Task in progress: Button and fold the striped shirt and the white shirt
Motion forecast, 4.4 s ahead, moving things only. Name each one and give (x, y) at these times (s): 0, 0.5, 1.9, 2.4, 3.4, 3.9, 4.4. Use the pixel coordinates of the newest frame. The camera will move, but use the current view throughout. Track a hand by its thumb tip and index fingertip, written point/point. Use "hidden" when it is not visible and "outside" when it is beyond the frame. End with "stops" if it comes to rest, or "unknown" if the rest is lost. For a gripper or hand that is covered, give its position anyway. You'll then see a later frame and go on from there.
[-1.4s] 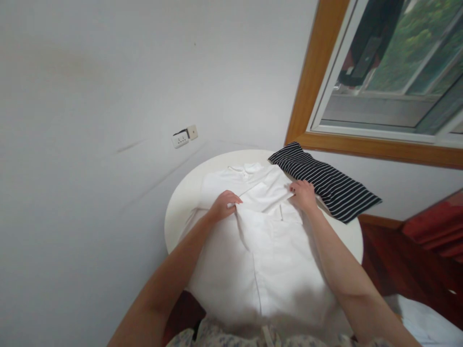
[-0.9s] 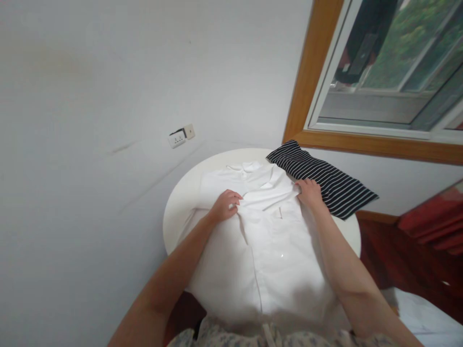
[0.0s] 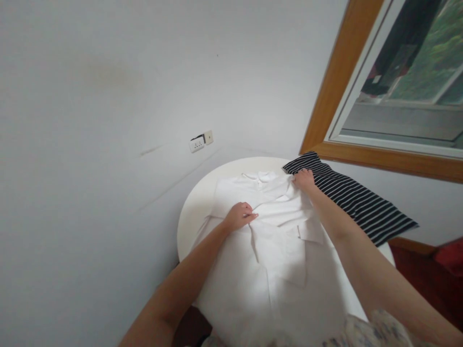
left hand: (257, 215)/(252, 220) (256, 217)/(252, 221) (256, 216)/(252, 220) (254, 216)/(250, 219) (253, 224)/(249, 222) (253, 219)/(247, 222) (250, 220)/(245, 222)
right hand: (294, 179)/(296, 179) (299, 175)/(299, 174) (297, 195)/(294, 188) (298, 206)/(296, 197) (291, 217)/(285, 210) (320, 205)/(321, 206) (320, 205)/(321, 205)

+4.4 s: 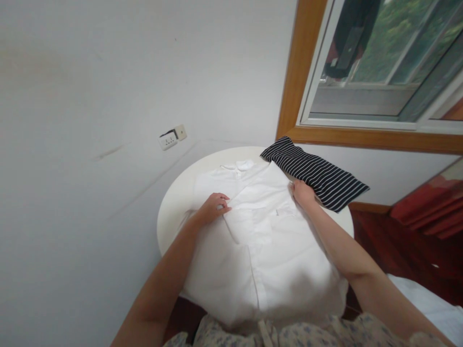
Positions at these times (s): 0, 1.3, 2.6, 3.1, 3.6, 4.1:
white shirt: (251, 234) (250, 233) (249, 232) (249, 233) (251, 225) (253, 224)
left hand: (230, 209)/(226, 211) (232, 211)/(226, 213) (218, 210)/(208, 216) (224, 214)/(213, 215) (232, 200)/(232, 200) (231, 205)/(234, 205)
right hand: (293, 185)/(295, 185) (255, 199)/(257, 201) (239, 214)/(236, 202) (239, 219)/(238, 211) (228, 252)/(218, 236) (231, 253)/(221, 248)

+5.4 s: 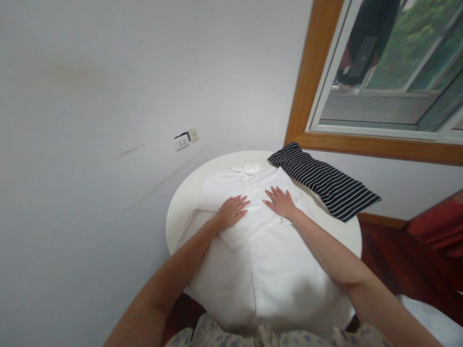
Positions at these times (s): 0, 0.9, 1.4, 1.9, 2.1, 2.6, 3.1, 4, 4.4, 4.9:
white shirt: (255, 236) (255, 235) (254, 236) (251, 243) (250, 242) (246, 239) (247, 238) (247, 240) (248, 244) (247, 238)
left hand: (246, 212)/(250, 203) (245, 176)/(241, 177) (242, 176)/(240, 174) (208, 175)/(211, 171) (205, 180)/(204, 177) (207, 181)/(200, 177) (202, 180)/(201, 180) (190, 197)/(194, 194) (190, 216)/(201, 209) (209, 208)/(220, 201)

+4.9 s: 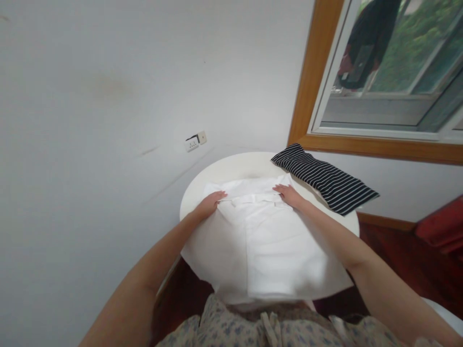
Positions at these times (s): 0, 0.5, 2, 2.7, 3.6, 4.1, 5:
white shirt: (252, 229) (250, 217) (249, 218) (249, 221) (251, 221) (247, 224) (249, 214)
left hand: (218, 202)/(227, 196) (219, 191)/(225, 185) (246, 189)/(246, 182) (226, 186)/(221, 180) (216, 185)/(214, 181) (215, 185)/(213, 182) (234, 210)/(236, 199)
right hand: (282, 195)/(272, 189) (277, 185)/(269, 180) (248, 188)/(247, 182) (273, 181)/(276, 176) (277, 179)/(284, 176) (276, 180)/(283, 177) (270, 216)/(264, 204)

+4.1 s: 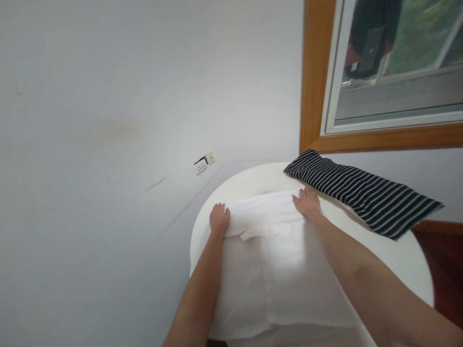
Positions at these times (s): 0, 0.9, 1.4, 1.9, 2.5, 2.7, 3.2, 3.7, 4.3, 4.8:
white shirt: (268, 253) (268, 244) (264, 228) (260, 222) (260, 222) (259, 221) (256, 209) (258, 199) (254, 198) (257, 200)
left hand: (226, 209)/(224, 205) (249, 240)/(251, 225) (247, 225)/(247, 211) (264, 251)/(269, 235) (261, 263)/(272, 253) (243, 259)/(255, 250) (203, 225)/(206, 225) (217, 195)/(216, 194) (216, 194)/(216, 188) (257, 201)/(256, 195)
right hand: (294, 196)/(301, 190) (294, 246)/(283, 230) (285, 228)/(277, 216) (284, 251)/(273, 237) (294, 262)/(280, 256) (315, 252)/(295, 244) (327, 203)/(326, 207) (297, 178)/(300, 178) (297, 179)/(296, 177) (262, 199)/(264, 192)

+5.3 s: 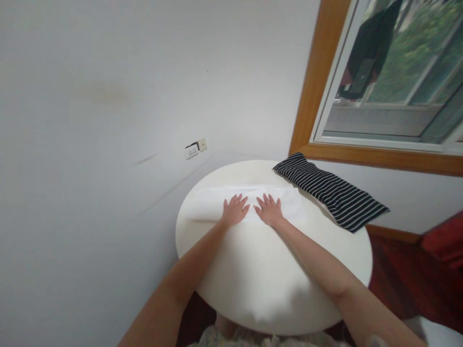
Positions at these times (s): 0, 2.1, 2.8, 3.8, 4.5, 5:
white shirt: (248, 203) (307, 226) (329, 187) stops
left hand: (248, 206)/(248, 197) (238, 199)/(236, 197) (287, 164)/(282, 157) (256, 216)/(252, 202) stops
right hand: (255, 206)/(258, 198) (378, 201)/(379, 203) unknown

